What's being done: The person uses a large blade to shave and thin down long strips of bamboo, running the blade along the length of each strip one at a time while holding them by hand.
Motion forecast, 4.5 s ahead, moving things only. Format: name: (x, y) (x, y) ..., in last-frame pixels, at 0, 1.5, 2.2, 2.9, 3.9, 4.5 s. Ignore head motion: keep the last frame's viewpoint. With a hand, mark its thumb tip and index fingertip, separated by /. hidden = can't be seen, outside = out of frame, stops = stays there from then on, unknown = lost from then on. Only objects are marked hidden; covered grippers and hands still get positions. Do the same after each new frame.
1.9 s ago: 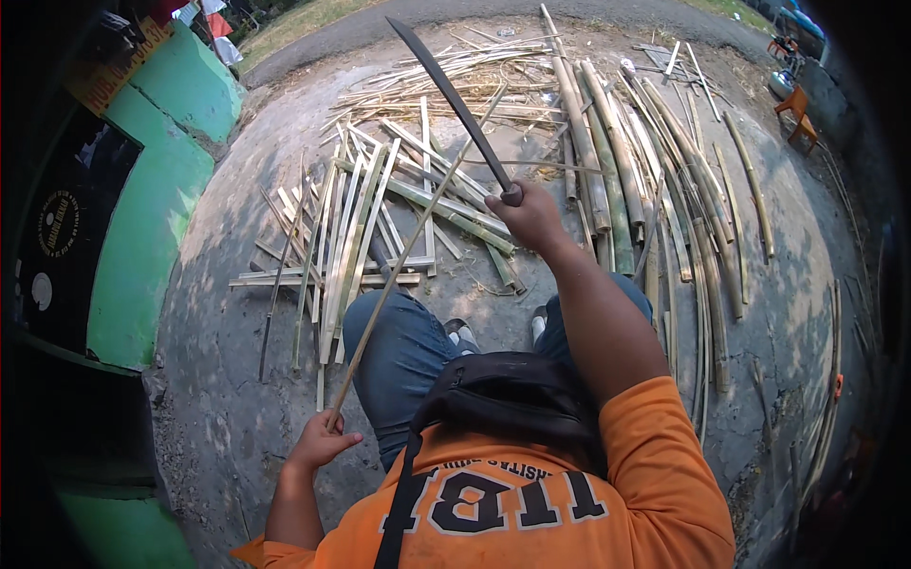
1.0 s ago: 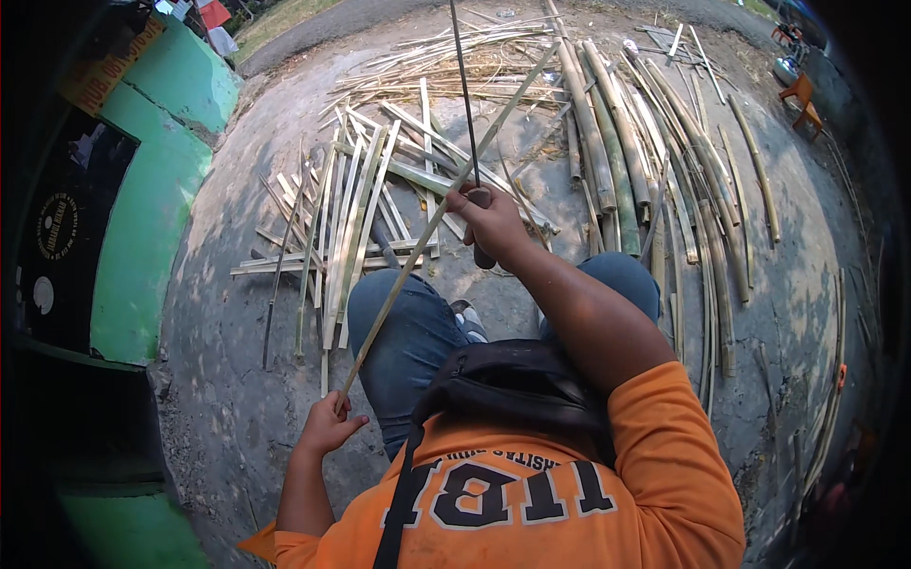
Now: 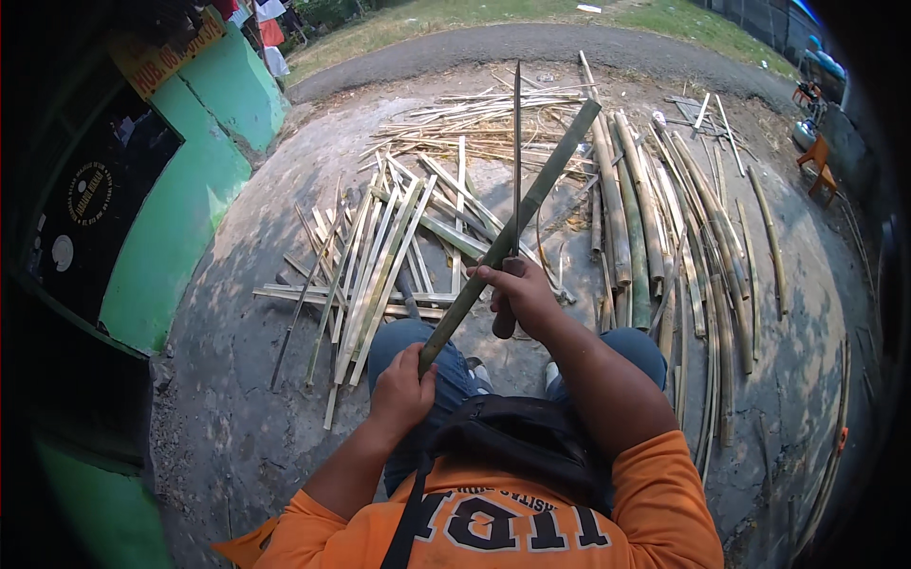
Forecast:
long steel machete: (517, 192) (445, 215) (499, 165) (514, 131) (600, 125) (667, 157)
long green bamboo strip: (507, 239) (472, 230) (469, 237) (449, 233) (443, 259) (339, 286)
left hand: (437, 364)/(421, 339) (424, 344)/(406, 349) (383, 352)/(379, 371) (367, 366)/(360, 378) (352, 383)/(346, 388) (307, 417)/(307, 429)
right hand: (482, 266)/(484, 269) (523, 260)/(535, 257) (538, 244)/(553, 242) (527, 237)/(541, 239) (562, 215)/(568, 223) (610, 200)/(609, 208)

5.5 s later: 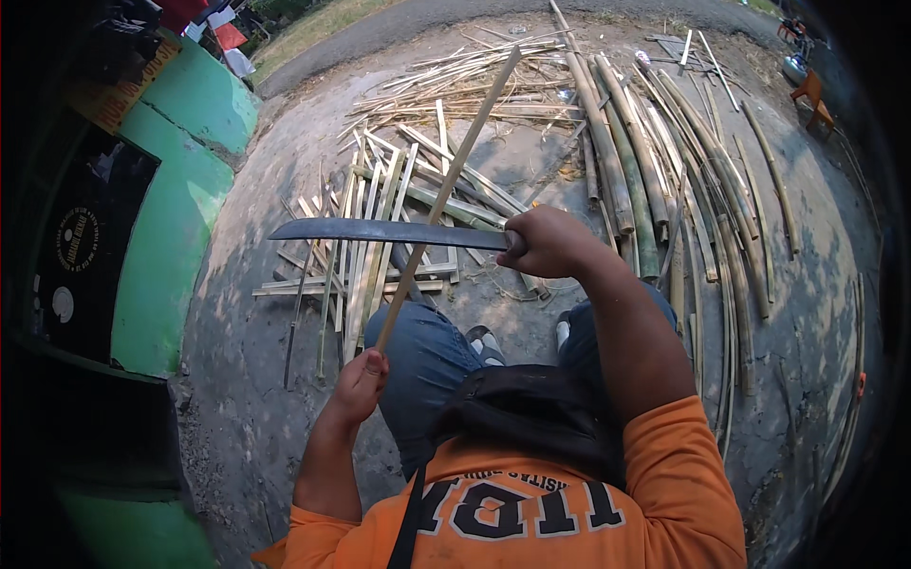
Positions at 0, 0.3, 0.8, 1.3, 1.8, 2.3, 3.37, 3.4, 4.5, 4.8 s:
long steel machete: (399, 232) (389, 227) (405, 185) (412, 176) (418, 175) (420, 161) (379, 226) (372, 248) (389, 249) (500, 86)
long green bamboo strip: (443, 199) (431, 199) (439, 217) (423, 242) (415, 240) (415, 227) (445, 219) (447, 221) (458, 216) (448, 241)
left hand: (374, 346)/(388, 371) (375, 350)/(387, 372) (364, 376)/(374, 395) (404, 411)/(382, 407) (374, 393)/(361, 397) (367, 386)/(356, 390) (383, 372)/(370, 381) (385, 373)/(372, 382) (384, 376)/(377, 388) (362, 392)/(354, 398)
right hand: (505, 257)/(523, 245) (505, 250)/(515, 242) (508, 239)/(528, 231) (500, 238)/(520, 228) (511, 228)/(536, 218) (513, 225)/(535, 218) (495, 247)/(509, 235) (490, 256)/(502, 243) (510, 241)/(521, 230) (550, 192)/(564, 192)

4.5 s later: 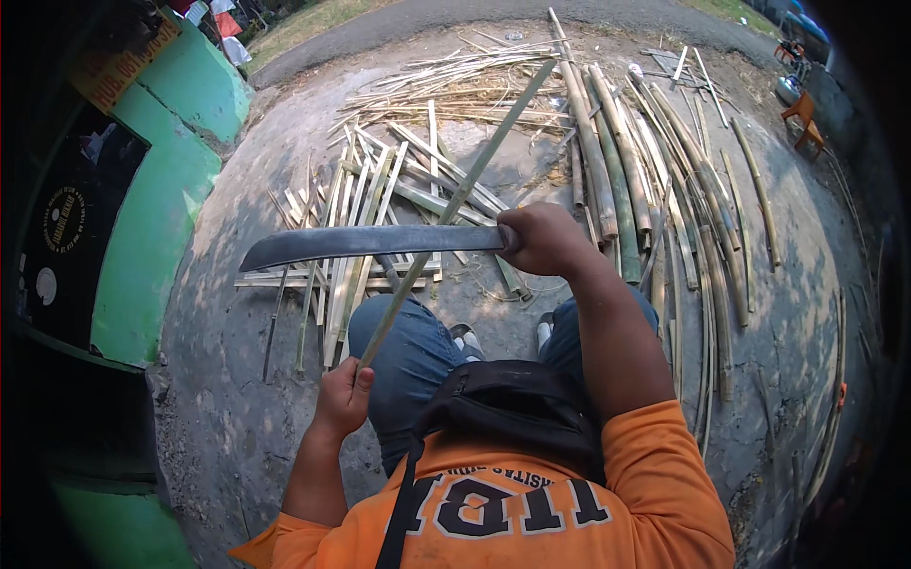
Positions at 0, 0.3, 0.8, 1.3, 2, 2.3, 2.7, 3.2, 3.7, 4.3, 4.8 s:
long steel machete: (382, 239) (502, 87) (427, 160) (565, 91) (449, 120) (407, 167) (394, 189) (367, 248) (386, 235) (390, 220) (367, 239)
long green bamboo strip: (451, 211) (440, 235) (421, 226) (406, 216) (337, 208) (384, 203) (364, 206) (418, 186) (437, 200) (437, 194) (428, 182)
left hand: (371, 366)/(362, 378) (347, 381)/(338, 387) (354, 373)/(345, 380) (362, 353)/(346, 357) (324, 344)/(316, 338) (336, 352)/(332, 351) (349, 351)/(349, 363) (411, 329)/(390, 338) (424, 325)/(401, 334) (412, 304)/(397, 315) (388, 302)/(393, 317)
right hand: (502, 237)/(513, 228) (543, 192)/(556, 193) (515, 219)/(531, 213) (529, 176)/(541, 194) (509, 208)/(522, 203) (490, 236)/(507, 230) (484, 251)/(502, 238) (472, 262)/(481, 252) (484, 257)/(491, 257) (489, 250)/(494, 250) (476, 256)/(479, 252)

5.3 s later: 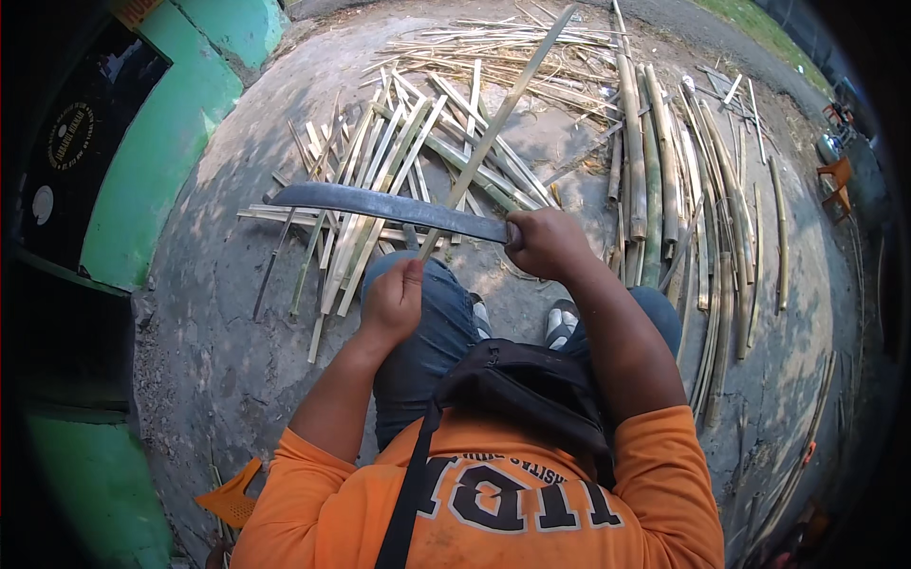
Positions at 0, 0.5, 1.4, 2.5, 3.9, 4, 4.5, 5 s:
long steel machete: (401, 209) (405, 195) (422, 161) (463, 120) (437, 199) (459, 151) (441, 179) (430, 196)
long green bamboo strip: (484, 147) (493, 150) (500, 146) (498, 137) (535, 147) (536, 144) (537, 148) (524, 138)
left hand: (419, 259)/(416, 274) (422, 259)/(417, 273) (422, 267)/(418, 276) (413, 266)/(412, 285) (420, 279)/(416, 290) stops
right hand: (519, 234)/(521, 231) (522, 222)/(524, 223) (526, 221)/(530, 214) (534, 209)/(542, 200) (553, 226)/(570, 214) (563, 216)/(581, 207) (556, 221)/(569, 214) (544, 224)/(563, 214)

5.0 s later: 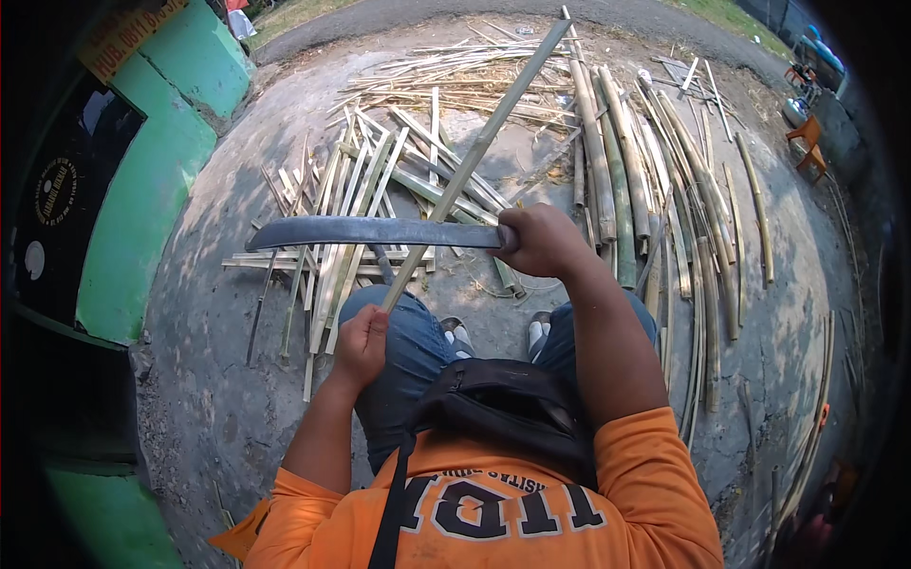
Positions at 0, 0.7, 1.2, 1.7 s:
long steel machete: (387, 232) (402, 214) (380, 249) (379, 262)
long green bamboo strip: (470, 162) (444, 156) (487, 174) (496, 178)
right hand: (499, 243)/(517, 230) (507, 224)/(529, 216) (504, 230)/(510, 226) (500, 242)/(510, 237)

